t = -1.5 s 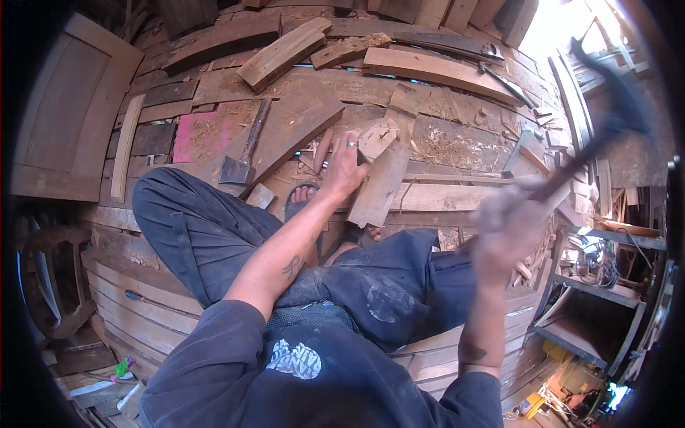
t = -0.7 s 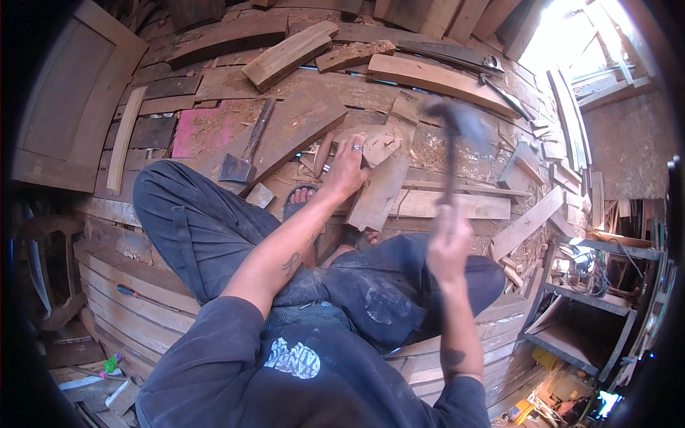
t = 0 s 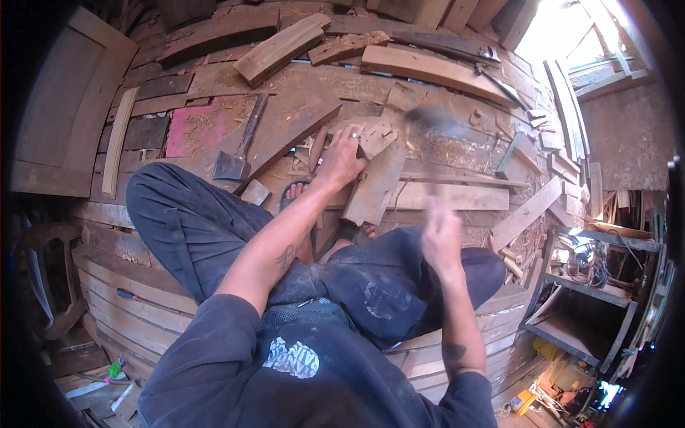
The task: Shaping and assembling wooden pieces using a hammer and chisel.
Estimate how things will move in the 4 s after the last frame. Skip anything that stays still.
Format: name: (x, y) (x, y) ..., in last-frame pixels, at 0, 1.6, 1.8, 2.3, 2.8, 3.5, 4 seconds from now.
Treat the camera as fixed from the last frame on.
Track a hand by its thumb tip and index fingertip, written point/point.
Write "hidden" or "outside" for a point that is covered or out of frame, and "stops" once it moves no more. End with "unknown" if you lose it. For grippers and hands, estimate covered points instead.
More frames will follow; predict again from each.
claw hammer with metal pipe handle: (435, 177) (478, 160) (480, 147) (578, 142) (471, 176) (444, 186) (414, 188)
left hand: (366, 159)/(361, 128) (365, 156)/(360, 125) (364, 156)/(360, 125) (364, 159)/(361, 127) (363, 165)/(361, 132) (365, 142)/(365, 128) (368, 127)/(372, 118)
right hand: (438, 202)/(434, 213) (475, 190)/(457, 201) (471, 182)/(455, 192) (567, 177)/(535, 161) (478, 188)/(464, 202) (450, 201)/(434, 209) (424, 213)/(413, 216)

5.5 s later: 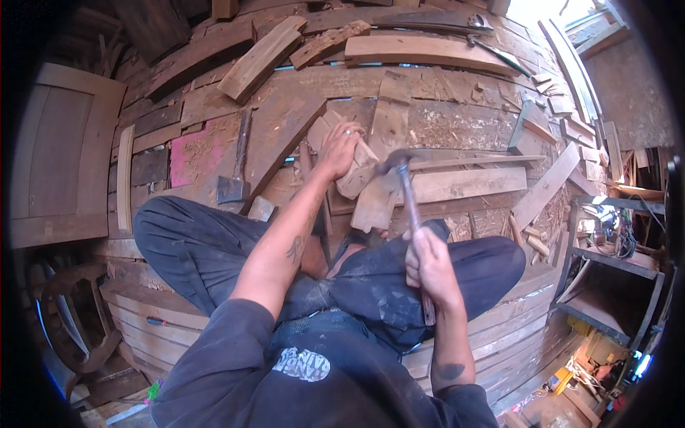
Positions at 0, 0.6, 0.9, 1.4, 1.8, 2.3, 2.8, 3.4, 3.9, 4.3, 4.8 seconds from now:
claw hammer with metal pipe handle: (412, 219) (413, 267) (403, 272) (422, 232) (440, 210) (422, 202) (401, 183) (405, 184) (417, 168) (433, 135) (404, 110)
short wooden block with nails: (345, 153) (341, 152) (343, 152) (344, 154) (344, 153) (340, 156) (339, 156) (339, 156) (343, 165) (348, 166) (355, 166)
left hand: (355, 137)/(360, 131) (351, 135)/(354, 127) (353, 137)/(355, 129) (354, 137)/(356, 130) (353, 138)/(354, 130) (366, 151)/(358, 133) (366, 149)/(356, 134) (367, 145)/(354, 135) (366, 142)/(351, 139) (358, 140)/(348, 139) (355, 141)/(354, 145)
right hand: (419, 230)/(406, 239) (423, 279)/(405, 253) (401, 259)/(380, 270) (461, 228)/(414, 224) (473, 223)/(440, 201) (459, 187)/(431, 182) (444, 159)/(406, 164) (454, 169)/(412, 170) (471, 143)/(425, 146) (488, 103)/(438, 114) (431, 34)/(404, 71)

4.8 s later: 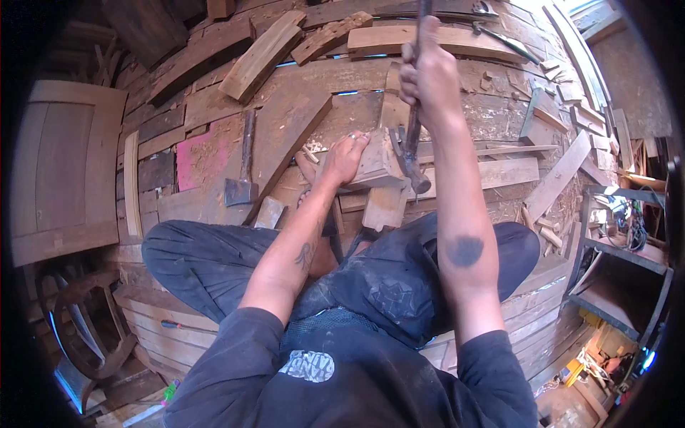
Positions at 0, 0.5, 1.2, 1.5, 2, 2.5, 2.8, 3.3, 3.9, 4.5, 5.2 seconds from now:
claw hammer with metal pipe handle: (415, 107) (401, 111) (418, 122) (418, 113) (397, 136) (407, 145) (415, 150) (318, 77) (273, 79) (254, 51) (282, 47)
short wooden block with nails: (366, 163) (365, 166) (351, 160) (346, 145) (336, 137) (323, 136) (303, 140) (311, 139) (313, 153) (314, 135) (328, 139)
left hand: (365, 137)/(364, 140) (365, 141)/(367, 144) (356, 142)/(349, 130) (355, 150)/(338, 129) (321, 138)/(300, 124) (317, 151)/(301, 145) (297, 161)/(286, 153) (286, 115)/(275, 112) (285, 119)/(281, 115) (276, 101)/(276, 106) (287, 98)/(281, 106)
right hand: (441, 26)/(414, 66) (431, 64)/(400, 97) (452, 83)/(408, 110) (464, 90)/(405, 99) (417, 107)/(388, 118) (459, 115)/(421, 120) (471, 110)/(430, 116) (331, 18)/(309, 54) (237, 14)/(250, 44) (232, 15)/(243, 42) (257, 26)/(268, 55)

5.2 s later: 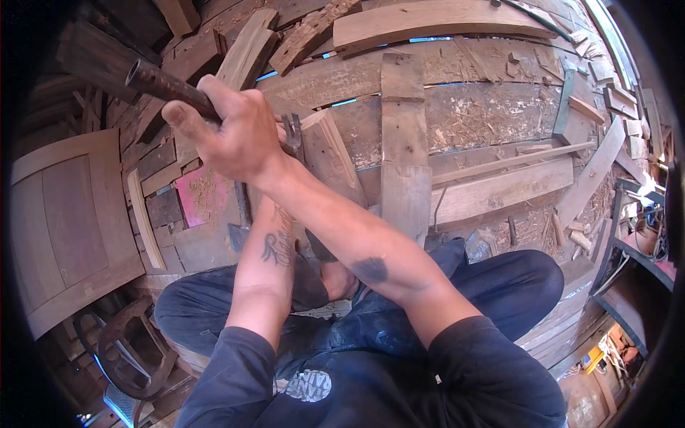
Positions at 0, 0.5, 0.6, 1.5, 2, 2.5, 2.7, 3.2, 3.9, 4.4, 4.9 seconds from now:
claw hammer with metal pipe handle: (219, 112) (222, 140) (208, 136) (235, 161) (244, 75) (258, 64) (247, 145) (253, 105) (291, 49) (336, 54) (341, 49)
short wooden block with nails: (330, 160) (332, 163) (323, 161) (331, 159) (341, 150) (345, 144) (340, 162) (345, 151) (351, 135) (356, 151) (361, 151)
left hand: (272, 122)/(270, 129) (274, 121)/(272, 130) (272, 120)/(271, 129) (284, 105)/(279, 122) (296, 113)/(290, 126) (302, 118)/(297, 128) (286, 120)/(281, 130) (294, 113)/(287, 121) (300, 100)/(292, 105) (370, 170)/(328, 146) (380, 135)/(334, 133)
right hand: (165, 113)/(211, 119) (168, 168)/(210, 148) (160, 149)/(201, 138) (159, 217)/(213, 174) (181, 42)/(211, 57) (204, 40)/(229, 53) (187, 140)/(226, 125) (209, 125)/(236, 110) (254, 31)/(266, 37) outside/(300, 15) outside/(316, 8)

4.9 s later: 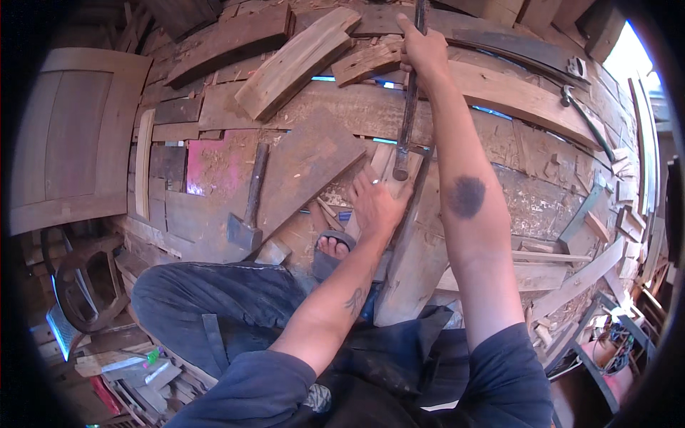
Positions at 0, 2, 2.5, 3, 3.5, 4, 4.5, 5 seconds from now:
claw hammer with metal pipe handle: (412, 91) (431, 394) (419, 371) (442, 354) (456, 334) (460, 313) (456, 275) (433, 313)
short wooden block with nails: (385, 193) (382, 233) (378, 233) (331, 212) (330, 210) stops
left hand: (409, 185)/(366, 165) (380, 252)/(378, 220) (379, 245)/(380, 214) (315, 195)/(287, 161) (305, 196)/(280, 187) (302, 184)/(279, 174) (300, 186)/(276, 168) (307, 187)/(280, 172)
right hand: (399, 17)/(406, 38) (484, 403)/(462, 395) (478, 370)/(453, 371) (497, 347)/(473, 350) (514, 323)/(488, 327) (466, 288)/(455, 297) (426, 272)/(426, 276) (421, 288)/(424, 287)

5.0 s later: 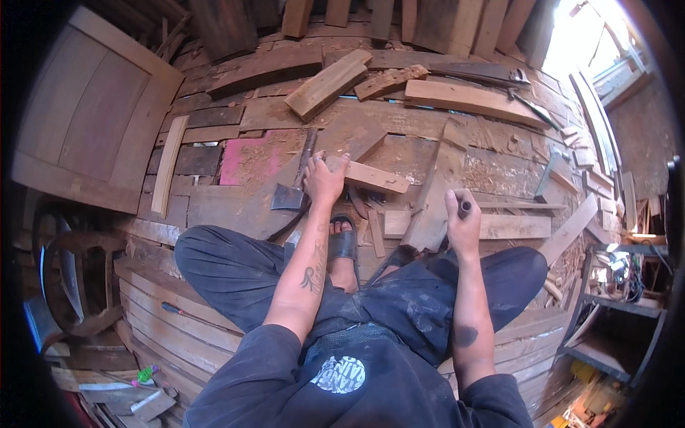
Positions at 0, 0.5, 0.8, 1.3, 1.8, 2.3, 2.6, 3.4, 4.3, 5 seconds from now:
claw hammer with metal pipe handle: (460, 216) (482, 225) (486, 208) (479, 210) (480, 210) (483, 210) (477, 215) (478, 214) (467, 215) (503, 208)
short wooden block with nails: (364, 175) (364, 175) (365, 175) (365, 176) (366, 176) (379, 181) (377, 185) (381, 195) (386, 187) (381, 179)
left hand: (346, 157)/(320, 153) (348, 158)/(321, 153) (345, 157)/(319, 153) (345, 157)/(319, 152) (346, 156)/(320, 152) (354, 160)/(328, 157) (350, 165)/(329, 172) (365, 210)/(345, 188) (380, 204)/(362, 183) (376, 208)/(364, 182)
right hand: (447, 193)/(447, 200) (481, 198)/(480, 198) (487, 190)/(482, 194) (474, 191)/(472, 193) (475, 192)/(475, 193) (476, 193)/(480, 195) (463, 203)/(469, 203) (482, 198)/(475, 202) (468, 201)/(469, 193) (484, 212)/(504, 195)

